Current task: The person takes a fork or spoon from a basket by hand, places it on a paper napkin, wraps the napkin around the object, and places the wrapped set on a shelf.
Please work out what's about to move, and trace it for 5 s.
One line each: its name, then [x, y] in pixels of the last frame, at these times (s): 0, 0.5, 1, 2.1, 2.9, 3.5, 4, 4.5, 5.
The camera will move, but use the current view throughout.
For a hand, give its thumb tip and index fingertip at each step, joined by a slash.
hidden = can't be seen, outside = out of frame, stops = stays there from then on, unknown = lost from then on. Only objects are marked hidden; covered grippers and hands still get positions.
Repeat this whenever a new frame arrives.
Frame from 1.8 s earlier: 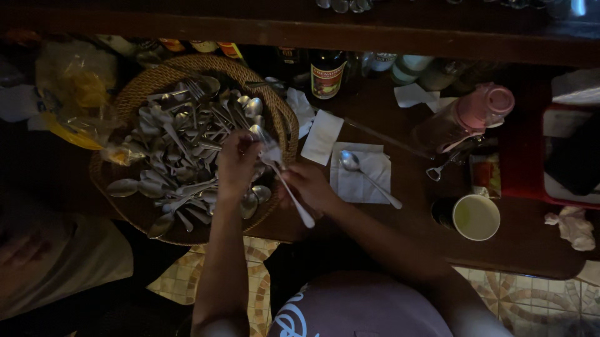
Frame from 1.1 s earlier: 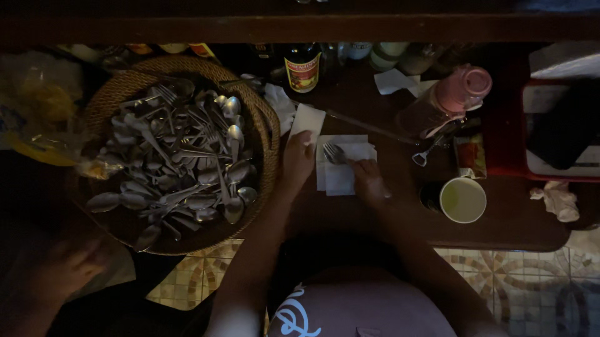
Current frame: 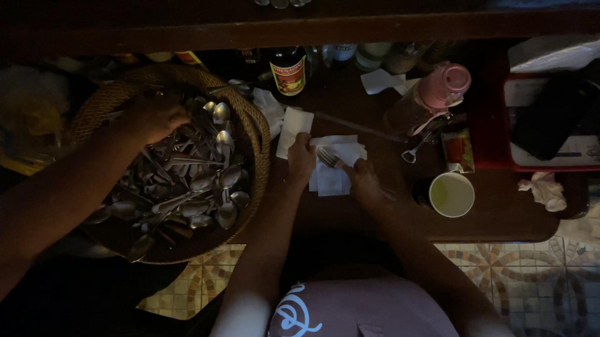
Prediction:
metal fork: [349, 170] [351, 174] [361, 180] [360, 180] [355, 186] [349, 192] [348, 179] [339, 166] [330, 154]
metal spoon: [349, 173] [352, 176] [362, 181] [360, 180] [354, 186] [347, 193] [345, 180] [336, 168] [327, 156]
white paper napkin: [337, 165] [340, 163] [346, 162] [349, 159] [339, 162] [341, 171] [348, 157] [346, 149] [352, 134]
left hand: [313, 144]/[309, 136] [319, 154]/[320, 147] [324, 165]/[328, 157] [337, 151]/[332, 148] [329, 150]/[326, 133] [343, 150]/[344, 116] [347, 151]/[347, 154] [341, 149]/[335, 144] [349, 161]/[343, 149]
right hand: [356, 183]/[341, 166] [351, 178]/[343, 171] [350, 178]/[332, 162] [351, 177]/[337, 163] [352, 178]/[351, 172] [336, 162]/[327, 133] [342, 141]/[334, 119] [343, 133]/[335, 122] [350, 128]/[350, 100]

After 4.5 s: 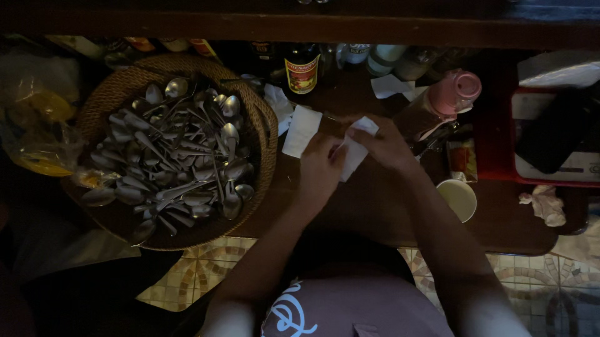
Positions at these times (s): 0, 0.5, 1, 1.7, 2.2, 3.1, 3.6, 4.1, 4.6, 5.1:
metal fork: [344, 165] [336, 152] [342, 179] [342, 176] [349, 177] [320, 145] [326, 145] [322, 141] [317, 138] [325, 140]
metal spoon: [344, 165] [336, 152] [342, 179] [342, 176] [349, 177] [320, 145] [326, 145] [322, 141] [317, 138] [325, 140]
white paper napkin: [355, 147] [362, 133] [352, 153] [346, 155] [350, 155] [296, 109] [302, 114] [300, 109] [294, 106] [311, 102]
left hand: [347, 147]/[341, 143] [354, 160]/[349, 148] [347, 165]/[350, 160] [347, 176]/[343, 152] [356, 178]/[350, 165] [313, 124]/[314, 123] [318, 138]/[324, 126] [321, 136]/[325, 131] [322, 136]/[327, 133] [332, 143]/[337, 140]
right hand: [350, 132]/[342, 120] [357, 127]/[359, 99] [350, 125]/[336, 123] [350, 122]/[333, 98] [338, 141]/[327, 110] [341, 166]/[330, 169] [347, 169]/[341, 167] [344, 164]/[330, 173] [335, 174]/[334, 165] [349, 163]/[331, 179]

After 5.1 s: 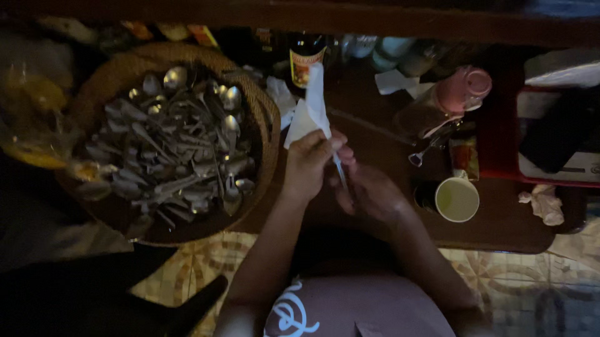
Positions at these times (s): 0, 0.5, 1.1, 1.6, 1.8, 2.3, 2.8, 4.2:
metal fork: [329, 139] [351, 120] [348, 109] [347, 101] [362, 107] [361, 106] [367, 105] [362, 107]
metal spoon: [329, 139] [351, 120] [348, 109] [347, 101] [362, 107] [361, 106] [367, 105] [362, 107]
white paper napkin: [316, 99] [355, 73] [349, 60] [347, 51] [363, 49] [372, 49] [372, 54] [368, 63]
left hand: [336, 141]/[342, 139] [346, 155]/[362, 160] [340, 155]/[343, 146] [349, 160]/[348, 151] [341, 191]/[364, 194] [345, 184]/[363, 185] [352, 169]/[356, 162] [353, 169]/[349, 163]
right hand: [353, 162]/[334, 178] [360, 113]/[341, 118] [352, 94]/[336, 114] [343, 91]/[335, 112] [375, 102]/[366, 128] [373, 96]/[362, 121] [367, 101]/[354, 120] [357, 108]/[340, 116]

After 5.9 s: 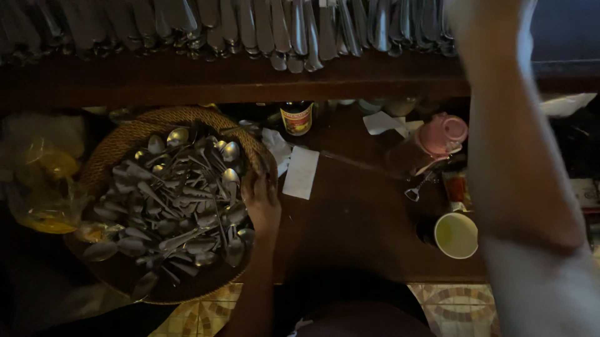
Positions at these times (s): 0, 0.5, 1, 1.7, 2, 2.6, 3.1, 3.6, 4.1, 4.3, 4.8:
white paper napkin: hidden hidden hidden hidden hidden hidden hidden [318, 174] [359, 173] [355, 182] [346, 184]
left hand: [272, 185]/[264, 173] [270, 188]/[260, 171] [271, 189]/[262, 171] [311, 182]/[304, 168] [309, 178]/[303, 166] [303, 180]/[302, 168] [300, 173]/[297, 163] [303, 180]/[300, 167] [307, 170]/[304, 164] [313, 173]/[305, 163] [307, 166]/[301, 160]

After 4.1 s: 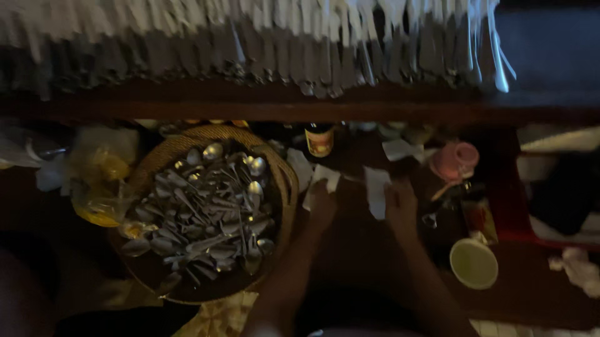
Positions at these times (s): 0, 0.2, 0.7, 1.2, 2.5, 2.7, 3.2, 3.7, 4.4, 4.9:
white paper napkin: [377, 192] [372, 199] [363, 199] [345, 216] [358, 230] [358, 235] [354, 237] [345, 235] stops
metal fork: hidden hidden hidden hidden hidden hidden hidden hidden [237, 203] [321, 225]
left hand: [328, 188]/[326, 183] [334, 192]/[326, 182] [328, 185]/[323, 179] [323, 194]/[325, 186] [339, 209]/[342, 201] [346, 216]/[351, 211] [332, 217]/[326, 211] [293, 220]/[289, 212] [244, 205]/[244, 204] [262, 183]/[264, 185]
right hand: [388, 186]/[390, 187] [383, 190]/[385, 186] [378, 188]/[376, 182] [346, 205]/[343, 199] [370, 225]/[368, 217] [373, 235]/[366, 221] [371, 235]/[375, 220] [355, 231]/[344, 224] [328, 221]/[322, 213] [328, 231]/[318, 220]

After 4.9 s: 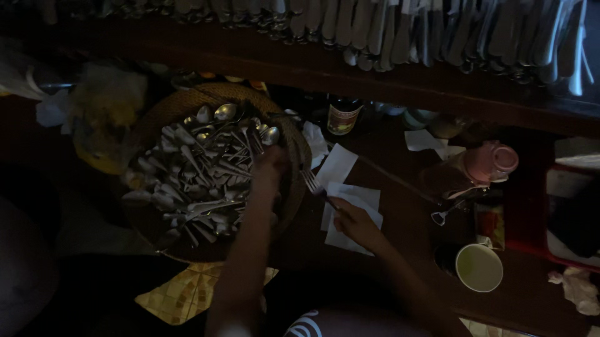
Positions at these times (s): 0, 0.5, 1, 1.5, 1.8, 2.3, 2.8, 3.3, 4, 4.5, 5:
white paper napkin: [352, 217] [352, 217] [352, 217] [352, 217] [352, 217] [352, 217] [354, 215] [355, 213] [356, 210] [362, 206] [361, 214]
metal fork: [333, 204] [356, 190] [342, 184] [359, 186] [358, 203] [375, 215] [368, 223] [371, 221] [377, 223] [381, 224] [372, 236]
metal spoon: hidden hidden [336, 181] [357, 186] [357, 204] [373, 216] [367, 224] [370, 222] [377, 224] [380, 225] [372, 237]
left hand: [276, 151]/[279, 154] [244, 138]/[242, 140] [339, 191]/[339, 184] [347, 193]/[339, 179] [343, 179]/[348, 161] [337, 175]/[344, 166] [333, 190]/[328, 183] [340, 190]/[336, 186] [336, 196]/[341, 193] [348, 204]/[344, 199] [348, 199]/[345, 196]
right hand: [340, 211]/[331, 199] [357, 197]/[351, 190] [345, 187]/[341, 177] [360, 193]/[353, 187] [356, 204]/[350, 195] [371, 211]/[367, 211] [364, 219]/[360, 211] [369, 222]/[363, 213] [357, 215]/[354, 205] [364, 219]/[363, 209] [374, 213]/[372, 207]

